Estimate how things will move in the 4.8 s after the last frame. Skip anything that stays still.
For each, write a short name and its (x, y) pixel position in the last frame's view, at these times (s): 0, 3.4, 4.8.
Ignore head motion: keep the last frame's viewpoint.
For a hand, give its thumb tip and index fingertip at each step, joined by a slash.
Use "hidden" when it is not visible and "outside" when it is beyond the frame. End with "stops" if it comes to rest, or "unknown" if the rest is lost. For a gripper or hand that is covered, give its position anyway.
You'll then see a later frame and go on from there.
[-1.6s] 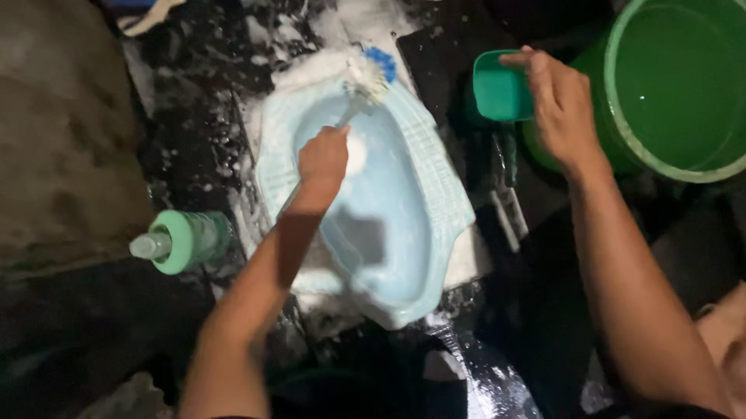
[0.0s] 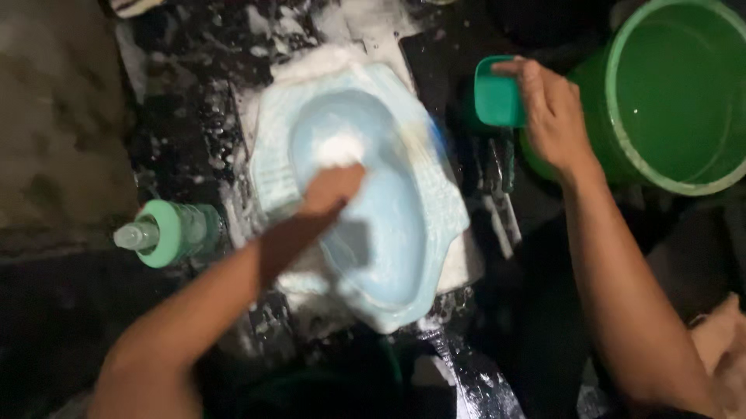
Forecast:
toilet brush with blue and white bristles and grey handle: (367, 166) (392, 158) (357, 104)
left hand: (359, 168)/(346, 169) (384, 187)/(379, 179) (347, 137)/(355, 104)
right hand: (530, 62)/(499, 69) (539, 73)/(522, 78) (531, 45)/(497, 56)

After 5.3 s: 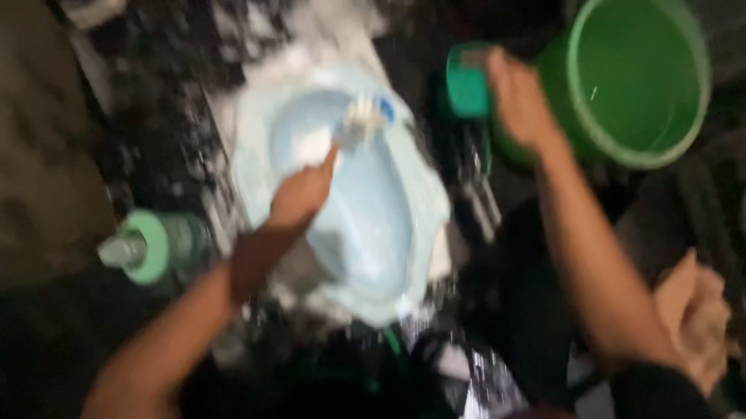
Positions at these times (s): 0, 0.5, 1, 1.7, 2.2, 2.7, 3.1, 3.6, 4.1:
toilet brush with blue and white bristles and grey handle: (336, 149) (385, 178) (373, 184) (370, 151) (351, 150) (362, 212) (362, 193) (370, 183) (326, 140)
left hand: (311, 175)/(321, 141) (367, 200)/(380, 168) (359, 204)/(362, 179) (361, 169)/(362, 154) (349, 172)/(349, 162) (371, 207)/(367, 207) (358, 173)/(345, 181) (363, 182)/(356, 184) (322, 152)/(317, 154)
right hand: (497, 54)/(474, 66) (462, 93)/(460, 68) (513, 78)/(500, 60) (521, 66)/(505, 60) (544, 36)/(511, 47) (493, 82)/(470, 81) (504, 74)/(473, 77) stops

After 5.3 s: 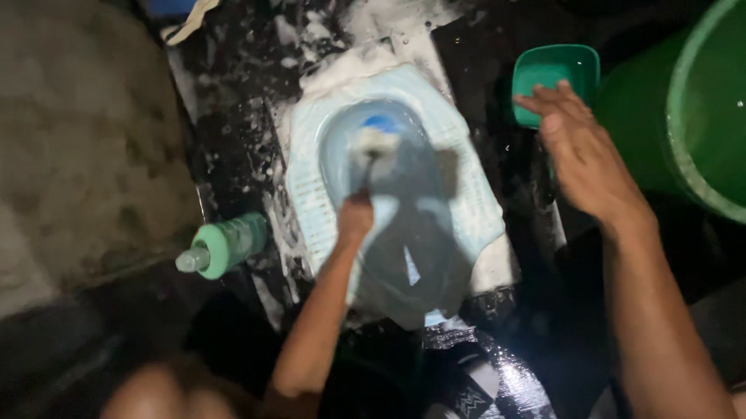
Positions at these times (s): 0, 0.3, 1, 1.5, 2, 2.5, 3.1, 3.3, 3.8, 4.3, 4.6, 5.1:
toilet brush with blue and white bristles and grey handle: (367, 180) (379, 163) (435, 142) (412, 130) (421, 95) (429, 92) (395, 158) (389, 160) (385, 199) (423, 219) (442, 226) (401, 182)
left hand: (359, 179)/(364, 194) (379, 173)/(389, 191) (301, 147)/(291, 140) (244, 197)/(213, 178) (250, 205)/(227, 194) (244, 218)/(220, 200) (243, 220)/(219, 206) (240, 220)/(215, 208) (236, 222)/(213, 211) (237, 224)/(216, 212) (235, 225)/(218, 212) (242, 226)/(218, 212)
right hand: (546, 115)/(520, 100) (532, 114)/(523, 95) (443, 173)/(440, 150) (408, 157)/(406, 142) (427, 128)/(430, 119) (437, 128)/(433, 103) (437, 155)/(426, 131) (430, 162)/(419, 138) (418, 187)/(406, 166) (462, 195)/(437, 193) (472, 207)/(449, 197) (451, 199)/(436, 179)

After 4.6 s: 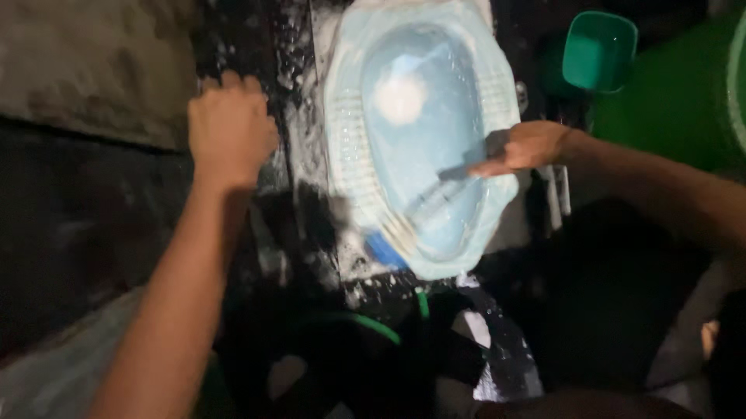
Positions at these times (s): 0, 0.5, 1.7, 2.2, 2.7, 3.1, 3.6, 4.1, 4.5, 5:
toilet brush with blue and white bristles and grey handle: (452, 191) (426, 137) (424, 136) (419, 129) (414, 111) (402, 68) (393, 54) (364, 64) (392, 44) (408, 58)
left hand: (261, 117)/(245, 96) (270, 120)/(247, 95) (277, 108)/(260, 80) (277, 110)/(262, 91) (275, 109)/(260, 93) (274, 110)/(259, 93) (276, 109)/(262, 91) (269, 111)/(255, 96) (268, 107)/(253, 92) (274, 114)/(258, 110)
right hand: (489, 175)/(466, 164) (474, 162)/(459, 142) (459, 134)/(463, 121) (455, 127)/(464, 117) (445, 113)/(456, 107) (435, 98)/(449, 95) (428, 72)/(449, 79) (396, 71)/(418, 72) (419, 76)/(438, 77) (433, 99)/(449, 104)

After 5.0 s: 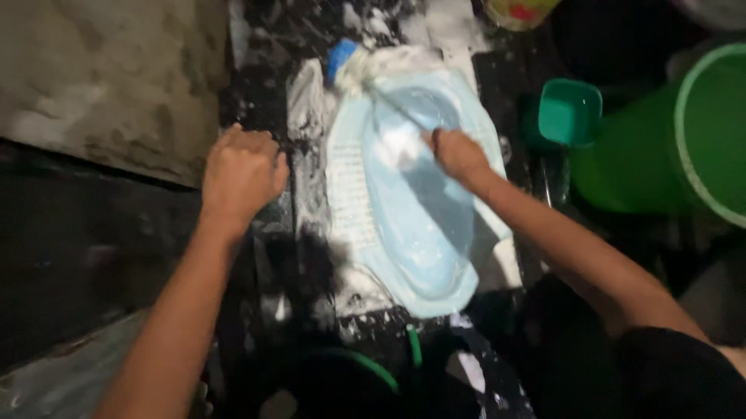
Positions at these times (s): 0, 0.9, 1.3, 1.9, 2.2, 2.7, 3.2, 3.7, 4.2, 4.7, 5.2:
toilet brush with blue and white bristles and grey handle: (400, 111) (351, 136) (376, 107) (376, 106) (419, 102) (422, 110) (455, 137) (447, 132) (393, 138) (412, 175) (420, 204)
left hand: (283, 157)/(270, 153) (287, 147)/(271, 147) (286, 137)/(267, 141) (286, 142)/(269, 145) (287, 139)/(271, 142) (290, 144)/(274, 143) (289, 146)/(270, 146) (285, 147)/(267, 143) (281, 144)/(262, 148) (284, 150)/(269, 152) (282, 154)/(268, 155)
right hand: (424, 144)/(439, 148) (374, 151)/(380, 164) (388, 133)/(379, 144) (381, 136)/(382, 149) (409, 131)/(405, 145) (416, 140)/(406, 160) (433, 160)/(419, 179) (430, 154)/(418, 177) (411, 164)/(411, 180) (440, 172)/(454, 170) (446, 185)/(457, 173)

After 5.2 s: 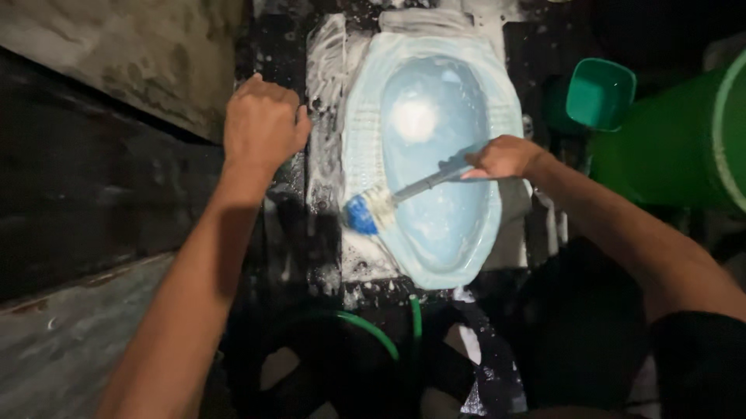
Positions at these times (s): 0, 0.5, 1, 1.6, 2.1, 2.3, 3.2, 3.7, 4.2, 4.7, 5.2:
toilet brush with blue and white bristles and grey handle: (434, 180) (434, 174) (431, 155) (442, 126) (425, 146) (447, 180) (472, 91) (431, 151) (435, 143) (441, 140) (399, 130)
left hand: (304, 109)/(289, 108) (307, 111)/(292, 110) (306, 107)/(290, 109) (303, 108)/(289, 107) (305, 106)/(288, 110) (305, 110)/(289, 114) (303, 107)/(283, 109) (307, 105)/(287, 107) (316, 97)/(299, 96) (313, 94)/(292, 92) (396, 151)/(379, 154)
right hand: (463, 164)/(475, 153) (462, 161)/(478, 151) (461, 159)/(477, 156) (472, 150)/(487, 145) (461, 171)/(475, 160) (487, 182)/(487, 165) (489, 123)/(502, 125) (439, 174)/(431, 194) (416, 163)/(410, 185) (420, 162)/(410, 181) (390, 167)/(378, 175)

